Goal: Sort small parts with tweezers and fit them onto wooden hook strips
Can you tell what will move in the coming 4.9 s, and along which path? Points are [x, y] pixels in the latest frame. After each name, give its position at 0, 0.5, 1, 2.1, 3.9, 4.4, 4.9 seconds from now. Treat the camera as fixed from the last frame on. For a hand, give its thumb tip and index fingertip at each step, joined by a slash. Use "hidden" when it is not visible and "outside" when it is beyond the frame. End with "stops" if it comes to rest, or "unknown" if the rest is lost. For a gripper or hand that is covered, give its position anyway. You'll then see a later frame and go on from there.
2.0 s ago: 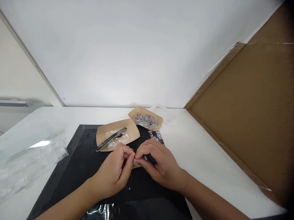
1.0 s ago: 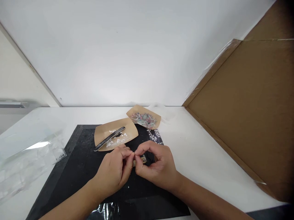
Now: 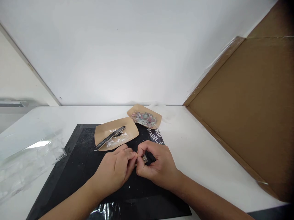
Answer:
left hand: [134, 156]/[132, 165] [134, 157]/[133, 162] [134, 157]/[136, 159] [134, 159]/[138, 158] [125, 143]/[124, 151] [124, 142]/[124, 149] [120, 137]/[120, 141]

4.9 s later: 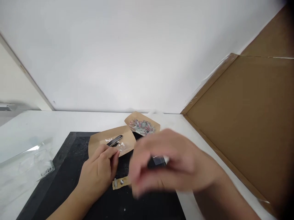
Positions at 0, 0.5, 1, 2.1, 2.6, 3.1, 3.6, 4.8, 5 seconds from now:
black nail file: [107, 146] [107, 146] [107, 146] [107, 146] [107, 146] [107, 146] [106, 146] [119, 142] [120, 145]
small pink false nail: hidden hidden hidden hidden hidden [138, 124] [135, 121] [128, 143] [129, 140]
left hand: [117, 152]/[116, 156] [110, 144]/[111, 140] [108, 144]/[110, 132] [102, 142]/[105, 139] [100, 146]/[103, 148] [104, 145]/[107, 148] [105, 143]/[106, 143] [116, 148]/[121, 143] [119, 151]/[124, 143]
right hand: [135, 158]/[136, 156] [149, 125]/[150, 126] [147, 132]/[147, 130] [145, 128]/[144, 125] [145, 129]/[145, 126] [137, 124]/[139, 123] [135, 122]/[136, 121] [129, 143]/[132, 147] [131, 140]/[133, 144]

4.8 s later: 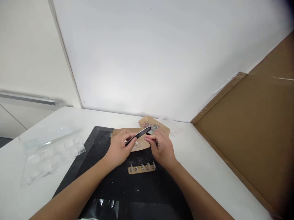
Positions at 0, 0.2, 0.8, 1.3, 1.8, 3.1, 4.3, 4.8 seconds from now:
left hand: [136, 138]/[139, 136] [139, 141]/[141, 137] [138, 140]/[140, 137] [136, 139]/[135, 149] [136, 138]/[138, 140] [135, 136]/[137, 134] [137, 138]/[139, 134] [139, 141]/[140, 136]

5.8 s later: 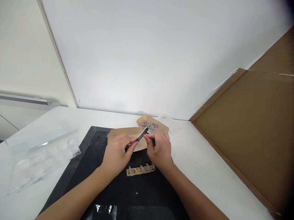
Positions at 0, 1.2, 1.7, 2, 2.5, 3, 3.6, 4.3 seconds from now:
black nail file: [137, 139] [137, 139] [138, 137] [138, 139] [137, 139] [138, 139] [126, 134] [125, 141]
small pink false nail: [145, 136] [143, 135] [143, 135] [139, 140] [141, 138] [143, 138] [144, 143] [140, 145]
left hand: [136, 142]/[139, 138] [135, 144]/[138, 140] [134, 144]/[137, 139] [135, 143]/[137, 139] [134, 143]/[138, 137] [135, 143]/[139, 137] [126, 135]/[127, 131] [135, 136]/[138, 144]
right hand: [146, 136]/[147, 141] [144, 136]/[145, 141] [143, 137]/[145, 142] [143, 137]/[144, 143] [144, 137]/[145, 143] [144, 138]/[146, 141] [145, 143]/[149, 142] [143, 146]/[147, 150]

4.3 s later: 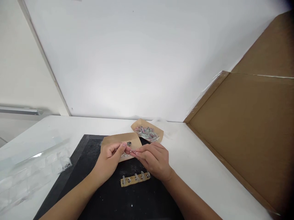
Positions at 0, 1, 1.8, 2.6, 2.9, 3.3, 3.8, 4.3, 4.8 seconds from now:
small pink false nail: [132, 152] [135, 156] [138, 159] [137, 154] [157, 139] [132, 170] [130, 177] [129, 179] [129, 180]
left hand: [127, 143]/[131, 151] [135, 154]/[136, 155] [137, 157]/[136, 160] [134, 153]/[136, 159] [124, 143]/[131, 150] [119, 143]/[125, 150] [125, 154]/[127, 156] [123, 153]/[123, 156] [127, 158]/[125, 166]
right hand: [135, 153]/[139, 157] [132, 161]/[139, 154] [135, 171]/[134, 154] [137, 170]/[139, 154] [152, 147]/[153, 137] [130, 181]/[131, 169] [128, 189]/[128, 175] [126, 192]/[128, 177] [125, 192]/[130, 176]

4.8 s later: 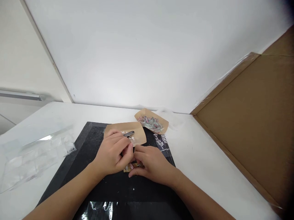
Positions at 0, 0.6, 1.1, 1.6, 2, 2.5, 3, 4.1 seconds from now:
small pink false nail: [131, 166] [132, 166] [132, 166] [131, 165] [131, 165] [131, 166] [131, 165] [138, 162]
left hand: [131, 146]/[129, 154] [124, 152]/[136, 150] [124, 146]/[129, 142] [124, 144]/[124, 145] [125, 142]/[128, 133] [126, 142]/[130, 132] [125, 141]/[129, 133] [124, 152]/[122, 149]
right hand: [128, 177]/[133, 163] [129, 180]/[131, 162] [130, 181]/[132, 163] [131, 177]/[134, 168] [130, 172]/[135, 168] [129, 171]/[135, 167] [130, 171]/[135, 168] [145, 169]/[136, 153]

